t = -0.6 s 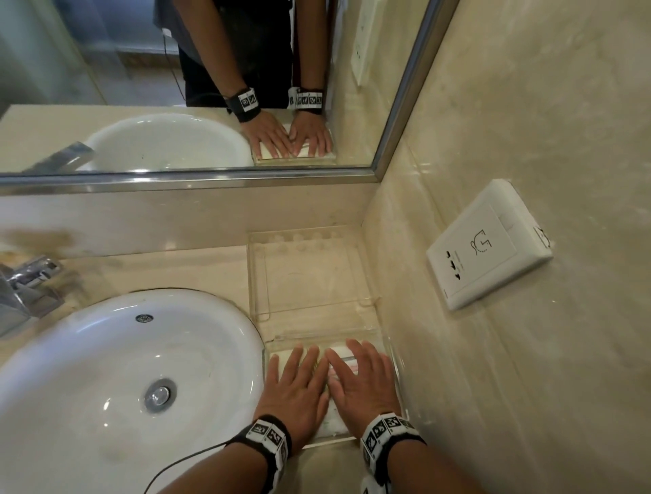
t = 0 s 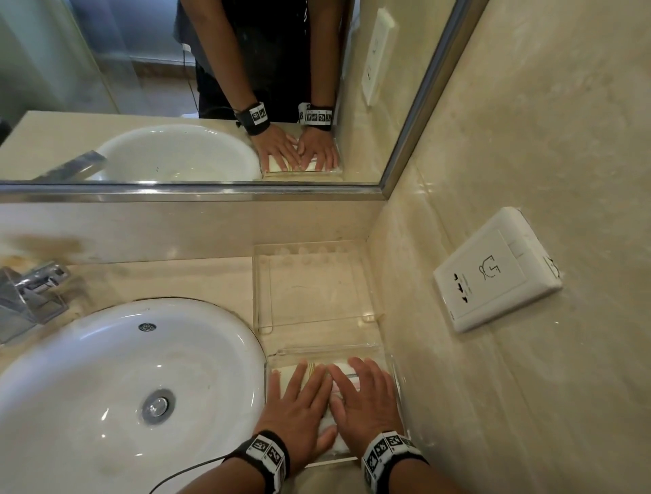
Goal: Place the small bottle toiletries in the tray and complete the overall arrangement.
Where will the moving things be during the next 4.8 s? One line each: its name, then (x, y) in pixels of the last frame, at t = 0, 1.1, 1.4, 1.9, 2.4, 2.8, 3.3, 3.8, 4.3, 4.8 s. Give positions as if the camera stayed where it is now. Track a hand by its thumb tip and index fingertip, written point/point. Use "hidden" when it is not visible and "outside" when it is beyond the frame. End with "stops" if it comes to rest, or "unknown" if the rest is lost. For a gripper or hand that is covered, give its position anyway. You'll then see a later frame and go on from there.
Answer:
clear acrylic tray of toiletries: (331, 409) (331, 409) (331, 409) (331, 409) (331, 409) (331, 409) (331, 409) (331, 409) (328, 408) (326, 394)
left hand: (334, 435)/(323, 392) (329, 409)/(329, 375) (330, 411)/(324, 388) (327, 426)/(323, 392) (314, 427)/(309, 377) (292, 460)/(277, 388) (280, 478)/(266, 404) (260, 472)/(266, 424) (258, 452)/(269, 412) (264, 432)/(268, 398)
right hand: (330, 405)/(331, 375) (333, 402)/(331, 373) (331, 403)/(330, 374) (331, 405)/(332, 373) (337, 411)/(346, 370) (360, 443)/(366, 405) (357, 482)/outside (346, 450)/(347, 455) (348, 457)/(342, 463) (347, 439)/(336, 444)

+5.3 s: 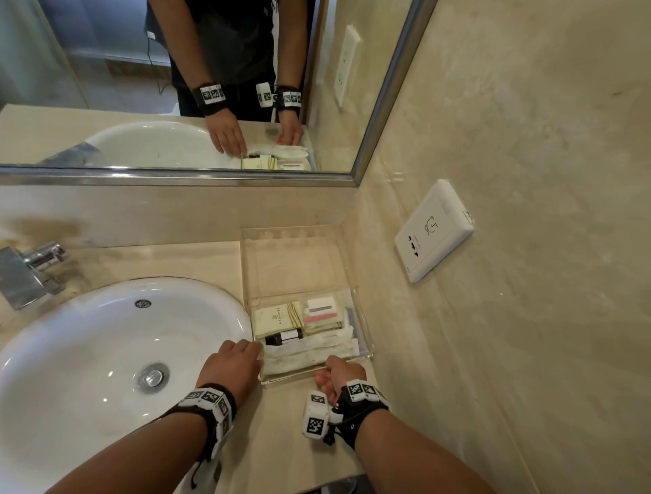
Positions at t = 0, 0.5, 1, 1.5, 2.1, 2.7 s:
clear acrylic tray of toiletries: (306, 335) (305, 327) (303, 315) (300, 301) (295, 286) (295, 272)
left hand: (259, 355)/(261, 341) (259, 343)/(260, 334) (257, 327)/(259, 321) (254, 315)/(250, 318) (252, 305)/(246, 310) (251, 299)/(243, 304)
right hand: (327, 367)/(320, 374) (326, 357)/(319, 364) (324, 348)/(315, 356) (318, 335)/(310, 342) (314, 320)/(304, 326) (309, 306)/(301, 313)

